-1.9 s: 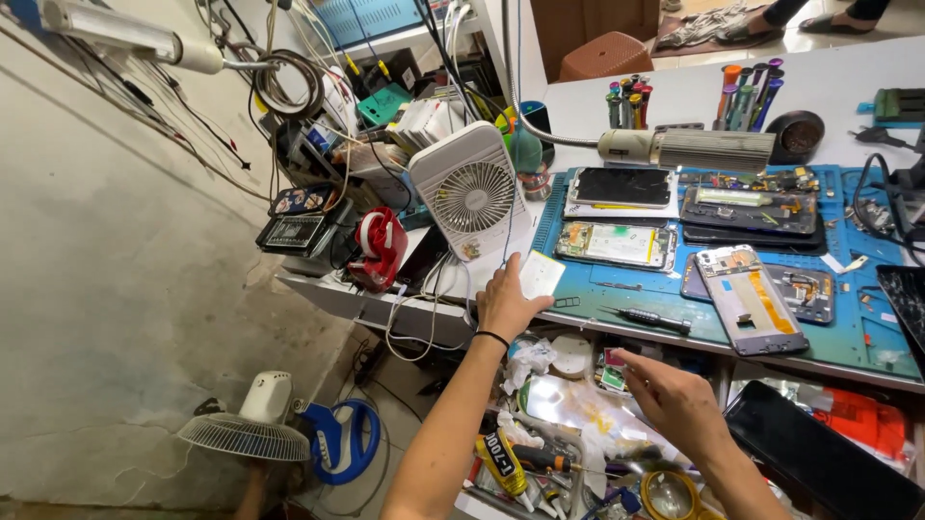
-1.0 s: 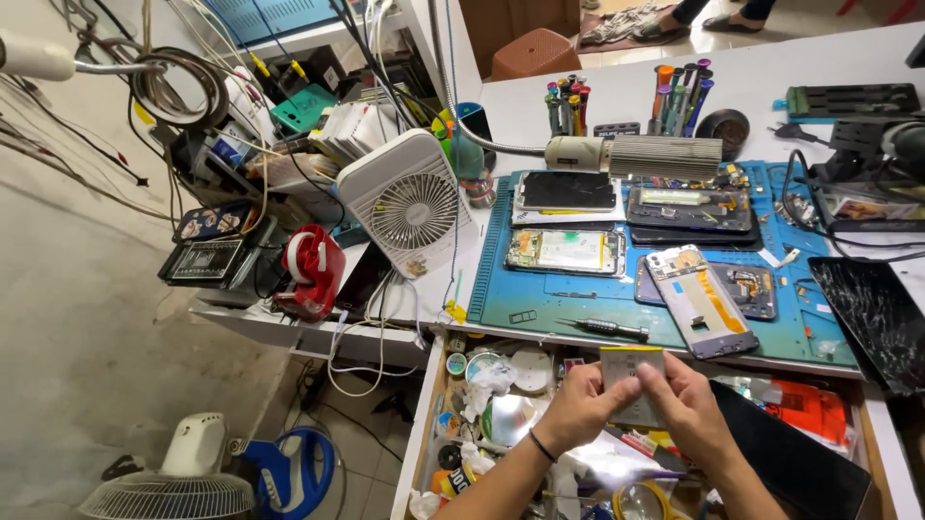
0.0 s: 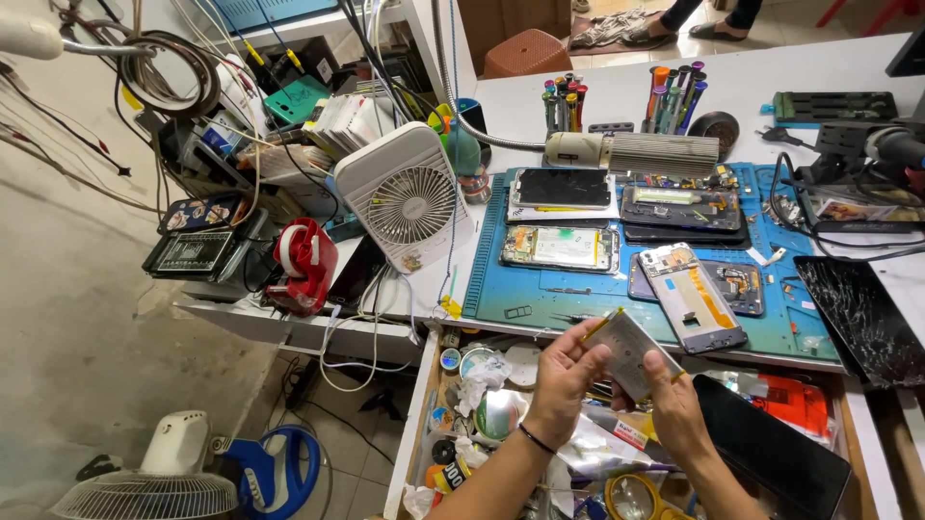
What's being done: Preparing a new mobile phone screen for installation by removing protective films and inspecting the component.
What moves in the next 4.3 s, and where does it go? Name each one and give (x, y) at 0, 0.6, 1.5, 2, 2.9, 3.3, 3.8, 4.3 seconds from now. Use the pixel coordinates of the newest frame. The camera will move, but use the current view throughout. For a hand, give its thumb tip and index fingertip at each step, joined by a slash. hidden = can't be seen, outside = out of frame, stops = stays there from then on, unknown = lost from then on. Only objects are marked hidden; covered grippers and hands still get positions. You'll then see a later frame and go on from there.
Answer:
silver phone battery with yellow edges: (633, 355) (617, 364) (632, 350) (643, 347) (701, 330) (696, 331) (650, 343) (612, 379)
left hand: (607, 353)/(605, 322) (603, 351)/(611, 357) (631, 374)/(626, 369) (619, 370)/(627, 361) (594, 347)/(597, 352) (544, 338)/(542, 379) (413, 377)/(377, 342) (611, 334)/(614, 337)
right hand: (648, 358)/(614, 368) (639, 369)/(611, 386) (655, 364)/(623, 363) (669, 350)/(632, 346) (734, 336)/(689, 316) (732, 335)/(687, 315) (677, 346)/(645, 340) (632, 367)/(618, 397)

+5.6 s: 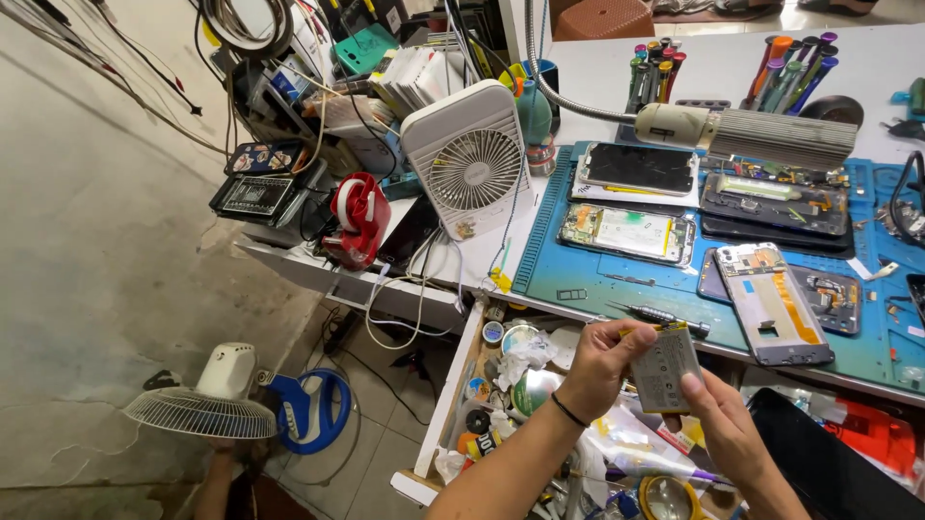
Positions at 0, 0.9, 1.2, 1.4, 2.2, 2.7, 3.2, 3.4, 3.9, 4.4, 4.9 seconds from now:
silver phone battery with yellow edges: (666, 368) (699, 350) (702, 350) (701, 362) (660, 369) (521, 274) (526, 268) (524, 275) stops
left hand: (649, 332)/(659, 345) (682, 362)/(685, 351) (680, 352)/(677, 365) (671, 348)/(664, 379) (517, 359)/(521, 341) (519, 283)/(505, 300) (571, 298)/(569, 294) (607, 289)/(609, 279) (413, 256)/(428, 241) (343, 304)/(351, 278) (355, 316)/(367, 282)
right hand: (686, 379)/(655, 382) (721, 360)/(691, 359) (729, 358)/(691, 349) (710, 358)/(674, 379) (687, 371)/(648, 407) (641, 379)/(666, 405) (635, 385)/(666, 429) (637, 386)/(634, 405) (648, 384)/(687, 417) (652, 385)/(676, 412) (672, 380)/(696, 410)

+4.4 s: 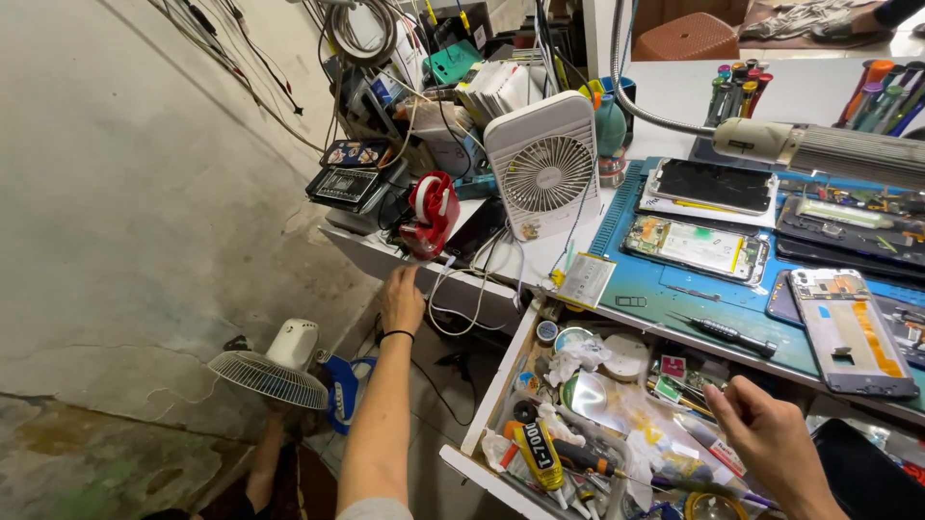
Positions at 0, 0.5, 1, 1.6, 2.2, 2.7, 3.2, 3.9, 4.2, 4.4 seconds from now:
white-fronted wooden drawer with tissue pack: (405, 274) (401, 277) (391, 305) (388, 307) (391, 299) (380, 322) (376, 330) (388, 332) stops
left hand: (408, 289)/(419, 267) (417, 302)/(432, 273) (403, 328)/(411, 304) (449, 355)/(412, 337) (467, 323)/(461, 343) (449, 357)/(442, 376) (431, 384)/(431, 397) (497, 393)/(506, 402) (420, 295)/(433, 298) (393, 287)/(403, 286)
right hand: (708, 399)/(732, 429) (731, 396)/(754, 429) (712, 400)/(737, 433) (716, 395)/(736, 428) (723, 392)/(748, 428) (718, 399)/(737, 432) (719, 400)/(738, 431) (707, 408)/(697, 398) (704, 403)/(700, 411) (699, 401)/(695, 416)

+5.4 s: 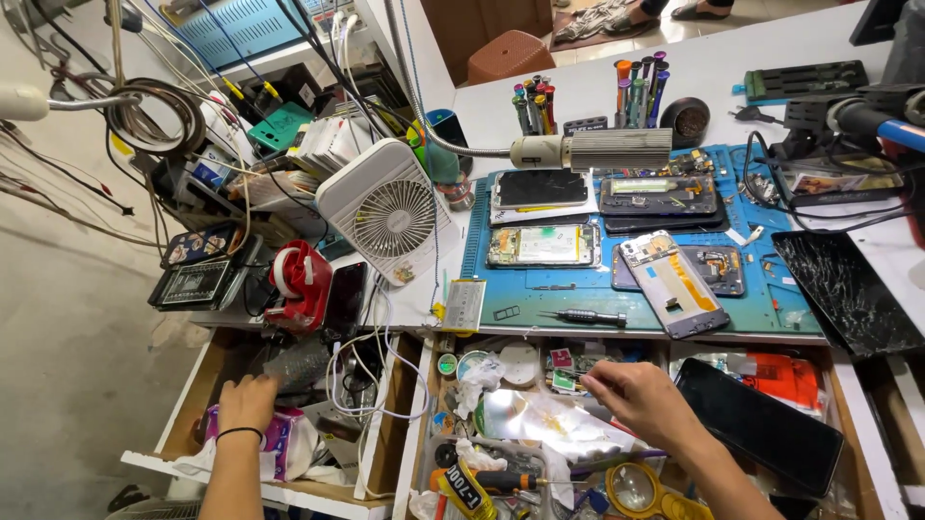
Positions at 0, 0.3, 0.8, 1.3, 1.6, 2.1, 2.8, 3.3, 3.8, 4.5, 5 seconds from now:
black smartphone with purple-black back: hidden (250, 355) (258, 352) (196, 363) (204, 364) (444, 306) (444, 285) (444, 298) stops
silver phone frame with orange flex cable: (671, 283) (671, 283) (671, 283) (671, 283) (671, 283) (671, 283) (671, 283) (671, 283) (672, 278) (689, 275) (647, 274)
left hand: (253, 397)/(271, 392) (248, 392)/(268, 384) (243, 361)/(232, 352) (190, 364)/(225, 349) (155, 386)/(242, 332) (457, 338)/(433, 291) (462, 299)/(433, 277) (566, 324)/(570, 310) (596, 347)/(604, 339) (592, 348)/(598, 341) (587, 344)/(603, 335)
right hand: (585, 386)/(590, 396) (587, 384)/(592, 396) (591, 382)/(596, 396) (592, 382)/(597, 395) (593, 381)/(598, 392) (597, 374)/(599, 379) (605, 362)/(606, 367) (682, 317)/(718, 286) (657, 328)/(724, 267) (681, 311)/(757, 265) (677, 317)/(719, 279)

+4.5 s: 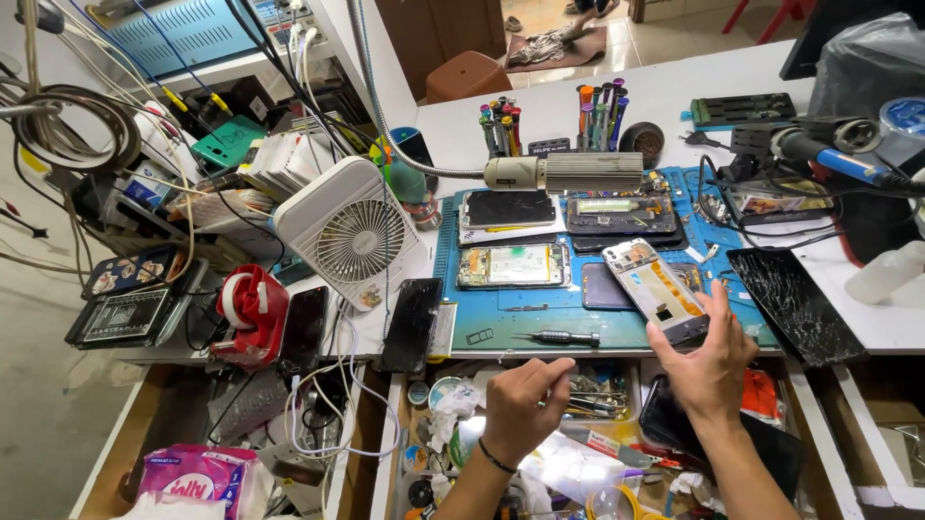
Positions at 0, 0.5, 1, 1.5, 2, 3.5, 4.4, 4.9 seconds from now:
silver phone frame with orange flex cable: (656, 295) (619, 295) (566, 335) (576, 328) (577, 336) (577, 335) (639, 361) (723, 337)
left hand: (569, 373)/(574, 365) (564, 369)/(579, 359) (551, 353)/(567, 348) (554, 356)/(573, 345) (552, 356)/(571, 348) (546, 358)/(575, 357) (611, 423)/(558, 323) (582, 408)/(586, 395)
right hand: (650, 330)/(718, 283) (650, 338)/(685, 298) (619, 361)/(584, 352) (630, 354)/(585, 348) (635, 356)/(581, 352) (629, 366)/(578, 348) (614, 390)/(595, 342) (740, 335)/(677, 305)

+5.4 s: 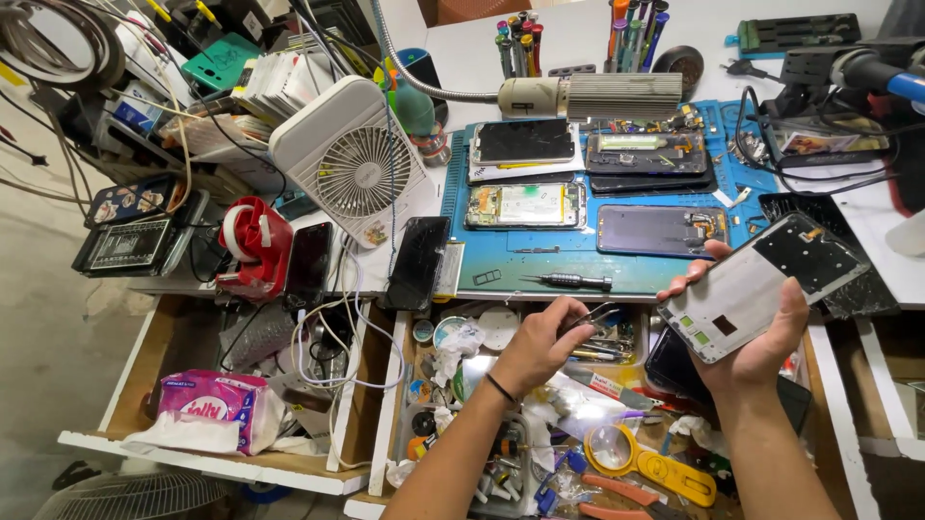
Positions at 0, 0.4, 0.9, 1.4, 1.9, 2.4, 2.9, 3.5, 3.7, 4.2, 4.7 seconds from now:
silver phone frame with orange flex cable: (760, 286) (771, 284) (788, 283) (807, 281) (842, 279) (854, 279) (861, 280) (856, 279) (853, 280) (849, 284) (846, 284)
metal tweezers: (593, 315) (572, 305) hidden hidden hidden hidden hidden hidden hidden hidden hidden
left hand: (591, 329)/(586, 325) (569, 317)/(572, 308) (596, 342)/(601, 333) (663, 454)/(629, 442) (611, 398)/(633, 395) (627, 416)/(624, 412) (614, 386)/(629, 388) (620, 366)/(633, 362) (637, 399)/(626, 402) (653, 420)/(646, 419) (649, 429)/(679, 413)
right hand: (791, 283)/(713, 250) (806, 285)/(723, 249) (825, 280)/(746, 244) (850, 284)/(768, 240) (894, 286)/(810, 233) (904, 287)/(818, 234) (917, 287)/(826, 234) (915, 287)/(828, 233) (904, 287)/(819, 235) (892, 285)/(800, 237) (888, 285)/(801, 238)

